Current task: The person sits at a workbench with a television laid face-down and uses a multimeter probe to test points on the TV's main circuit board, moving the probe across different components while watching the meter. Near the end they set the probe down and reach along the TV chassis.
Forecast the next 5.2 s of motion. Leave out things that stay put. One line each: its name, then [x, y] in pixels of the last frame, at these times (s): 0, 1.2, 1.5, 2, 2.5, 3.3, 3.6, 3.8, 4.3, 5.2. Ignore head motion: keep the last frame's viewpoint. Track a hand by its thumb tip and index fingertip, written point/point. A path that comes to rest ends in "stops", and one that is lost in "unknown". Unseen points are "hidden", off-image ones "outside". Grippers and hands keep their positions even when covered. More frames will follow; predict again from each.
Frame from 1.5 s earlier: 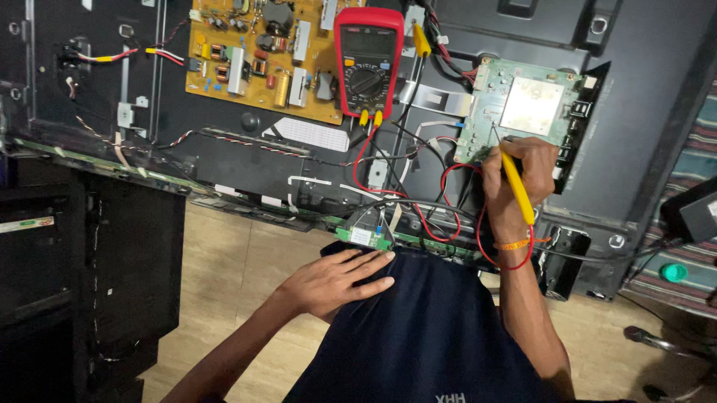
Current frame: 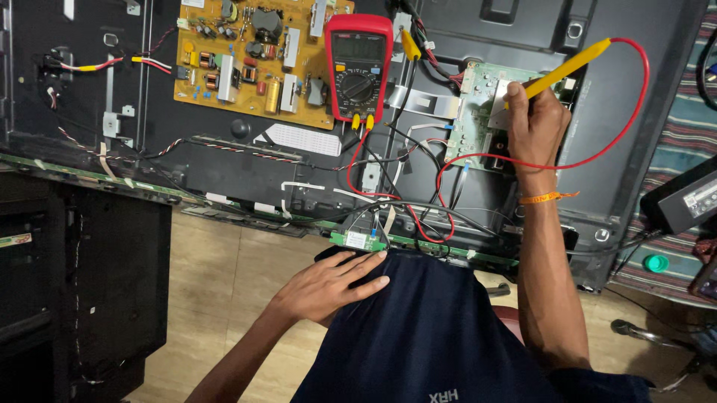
yellow multimeter probe with red lead: [560, 72] [542, 54] [550, 56] [566, 69] [551, 52] [555, 63] [571, 93] [563, 95] stops
left hand: [349, 296]/[387, 280] [350, 294]/[389, 282] [349, 297]/[388, 282] [353, 294]/[389, 282] [351, 297]/[391, 280] [352, 295]/[389, 283] [352, 304]/[393, 282] [350, 309]/[390, 282] [361, 306]/[393, 278] [357, 305]/[392, 276]
right hand: [513, 83]/[514, 98] [498, 76]/[505, 98] [505, 77]/[506, 99] [518, 75]/[510, 86] [502, 67]/[499, 90] [507, 75]/[505, 92] [524, 78]/[519, 84] [519, 81]/[517, 83] [514, 84]/[511, 85] [510, 86]/[507, 88]

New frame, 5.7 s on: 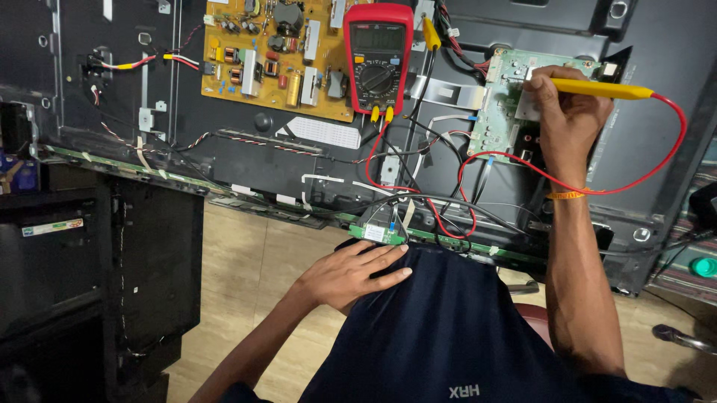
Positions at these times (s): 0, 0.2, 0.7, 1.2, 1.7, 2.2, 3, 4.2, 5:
yellow multimeter probe with red lead: [589, 88] [588, 89] [591, 73] [537, 33] [518, 26] [509, 22] [578, 43] [498, 18] [518, 27]
left hand: [377, 293]/[411, 271] [375, 293]/[410, 272] [373, 282]/[406, 271] [373, 283]/[406, 272] [370, 283]/[404, 275] [371, 288]/[403, 274] [370, 284]/[403, 274] [368, 282]/[401, 274] [346, 274]/[366, 249]
right hand: [535, 74]/[535, 74] [535, 74]/[534, 76] [540, 66]/[536, 77] [503, 54]/[510, 57] [493, 61]/[500, 60] [486, 59]/[499, 61] [530, 58]/[537, 60] [477, 60]/[495, 58] [490, 64]/[509, 64]

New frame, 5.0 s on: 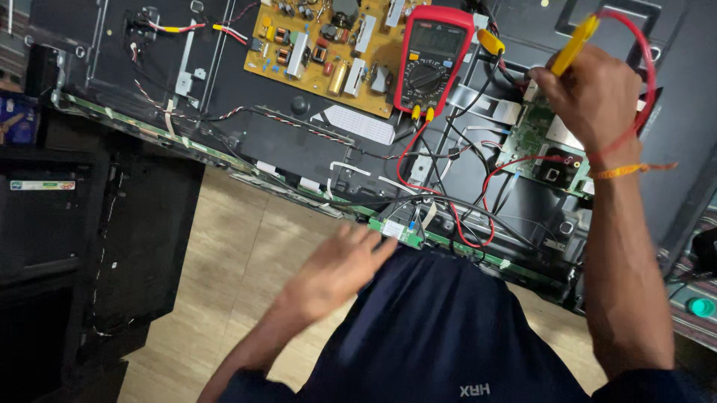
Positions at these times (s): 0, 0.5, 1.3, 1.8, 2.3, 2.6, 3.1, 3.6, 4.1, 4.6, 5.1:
yellow multimeter probe with red lead: [572, 48] [672, 116] [670, 83] [588, 46] [558, 42] [552, 38] [540, 33] [629, 74] [631, 118] [628, 123] [627, 125]
left hand: [370, 261]/[393, 239] [432, 100]/[426, 79] [409, 114]/[397, 93] [372, 187]/[372, 182] [415, 193]/[415, 186] [436, 204]/[436, 197] [449, 212]/[447, 204] [449, 207]/[448, 203] [465, 208]/[464, 202] [483, 207]/[483, 201] [452, 157]/[450, 146]
right hand: [539, 80]/[557, 82] [628, 98]/[615, 112] [614, 75]/[602, 90] [550, 72]/[563, 73] [528, 73]/[546, 72] [526, 76]/[540, 76] [519, 72]/[552, 72] [576, 71]/[579, 80] [590, 96]/[591, 101] [580, 102]/[584, 105] [581, 105]/[584, 104]

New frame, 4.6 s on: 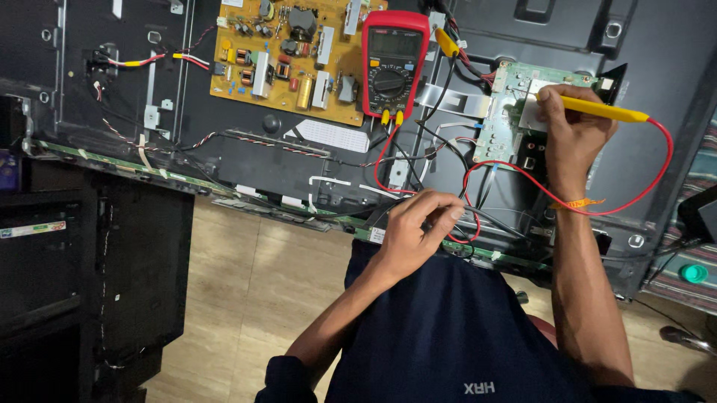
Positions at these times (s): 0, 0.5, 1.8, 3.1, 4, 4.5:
yellow multimeter probe with red lead: [593, 107] [592, 109] [594, 107] [537, 135] [565, 131] [571, 122]
left hand: [458, 211]/[458, 204] [420, 165]/[417, 155] [454, 175]/[447, 154] [449, 179]/[441, 167] stops
right hand: [544, 91]/[549, 93] [545, 94]/[549, 92] [549, 90]/[551, 92] [519, 113]/[529, 106] [541, 105]/[547, 100] [547, 99]/[548, 94]

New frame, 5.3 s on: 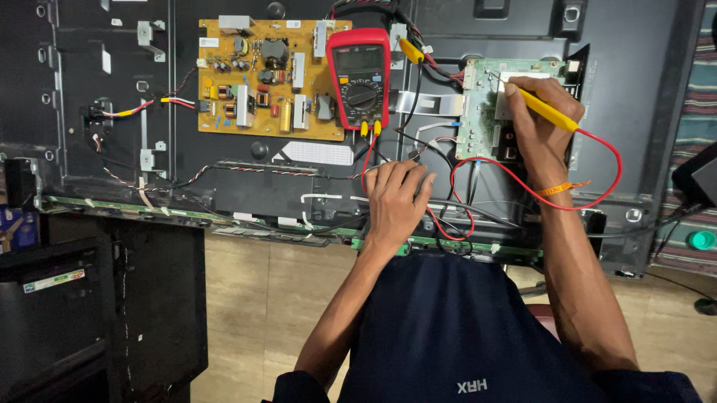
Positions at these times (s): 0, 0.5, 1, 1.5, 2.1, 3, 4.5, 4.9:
yellow multimeter probe with red lead: [542, 107] [551, 109] [547, 110] [545, 110] [538, 112] [527, 122] [595, 112] [591, 112]
right hand: [511, 88]/[514, 83] [518, 89]/[521, 90] [513, 90]/[520, 88] [512, 93]/[517, 94] [508, 94]/[514, 93] [500, 100]/[508, 101] [589, 80]/[586, 82] [585, 78]/[578, 76]

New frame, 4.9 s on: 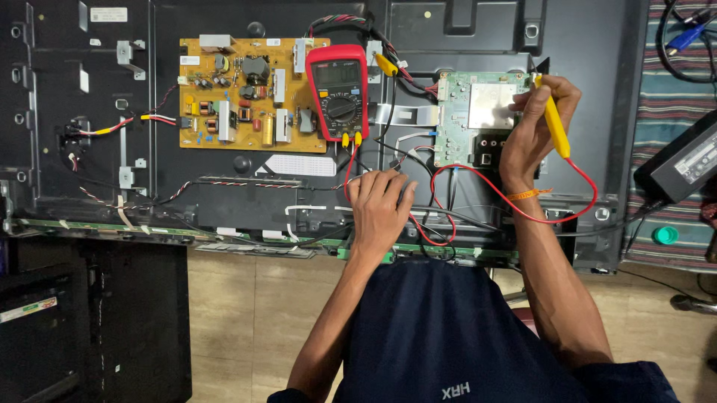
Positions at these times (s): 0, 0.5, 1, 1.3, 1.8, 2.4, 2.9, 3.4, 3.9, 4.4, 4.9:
yellow multimeter probe with red lead: [553, 118] [521, 110] [507, 109] [505, 109] [501, 115] [504, 118] [513, 117] [515, 116] [512, 116] [517, 115] [540, 129]
right hand: [545, 87]/[539, 85] [510, 84]/[507, 83] [499, 92]/[497, 87] [497, 94]/[499, 85] [501, 98]/[496, 85] [500, 103]/[496, 91] [509, 94]/[508, 86] [508, 90]/[507, 85] [505, 89]/[506, 85] [504, 87]/[504, 82] [533, 102]/[528, 84]

